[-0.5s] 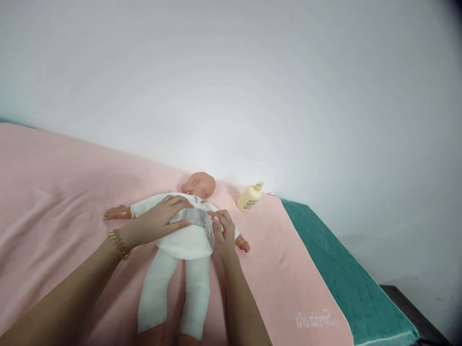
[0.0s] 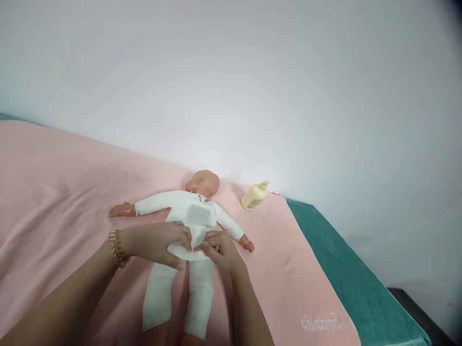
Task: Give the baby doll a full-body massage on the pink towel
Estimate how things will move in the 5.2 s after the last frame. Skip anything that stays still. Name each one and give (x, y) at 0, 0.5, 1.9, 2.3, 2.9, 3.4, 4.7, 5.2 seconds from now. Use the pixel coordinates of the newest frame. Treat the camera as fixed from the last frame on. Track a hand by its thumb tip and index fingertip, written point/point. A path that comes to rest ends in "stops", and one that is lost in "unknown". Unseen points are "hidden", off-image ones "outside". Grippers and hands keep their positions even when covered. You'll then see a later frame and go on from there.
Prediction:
left hand: (184, 266)/(193, 258) (182, 251)/(193, 241) (191, 237)/(192, 230) (199, 216)/(196, 216) (201, 216)/(200, 209) (200, 217)/(199, 207) (187, 269)/(194, 258) unknown
right hand: (200, 242)/(193, 258) (203, 238)/(193, 247) (207, 225)/(197, 231) (209, 218)/(205, 218) (203, 210)/(199, 210) (202, 210)/(198, 209) (201, 245)/(196, 254) (199, 244)/(200, 257)

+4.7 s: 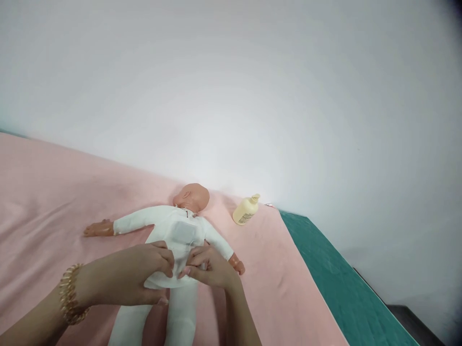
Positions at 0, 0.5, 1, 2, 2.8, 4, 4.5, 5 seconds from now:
right hand: (182, 270)/(176, 282) (181, 269)/(180, 284) (181, 263)/(190, 276) (186, 246)/(179, 254) (186, 234)/(182, 229) (189, 221)/(183, 223) (194, 240)/(185, 244) unknown

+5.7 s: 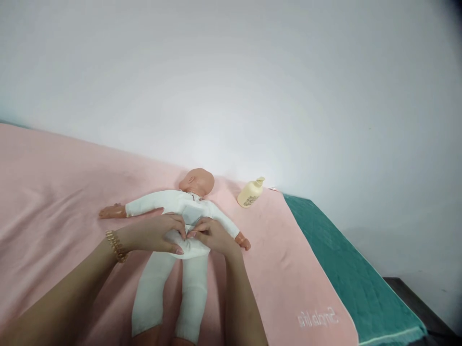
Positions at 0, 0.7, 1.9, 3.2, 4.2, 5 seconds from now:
left hand: (182, 250)/(185, 243) (189, 234)/(188, 229) (189, 215)/(190, 205) (185, 212)/(188, 203) (175, 258)/(184, 253) (183, 245)/(188, 240)
right hand: (192, 234)/(185, 240) (194, 221)/(189, 226) (195, 212)/(191, 207) (206, 211)/(200, 207) (194, 240)/(186, 253) (196, 224)/(190, 236)

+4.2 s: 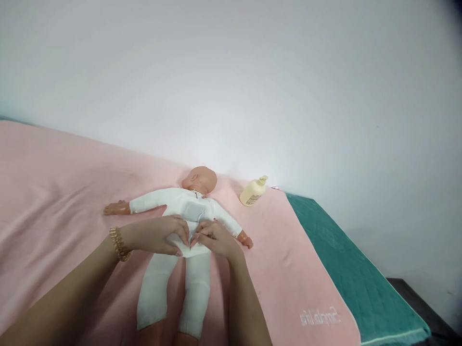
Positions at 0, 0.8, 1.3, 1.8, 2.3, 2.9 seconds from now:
left hand: (178, 255)/(187, 251) (186, 242)/(191, 237) (193, 233)/(193, 227) (195, 217)/(193, 212) (196, 219)/(194, 208) (194, 214)/(194, 203)
right hand: (196, 237)/(189, 250) (199, 221)/(193, 233) (201, 217)/(196, 228) (207, 211)/(200, 211) (201, 213)/(196, 208) (196, 213)/(195, 204)

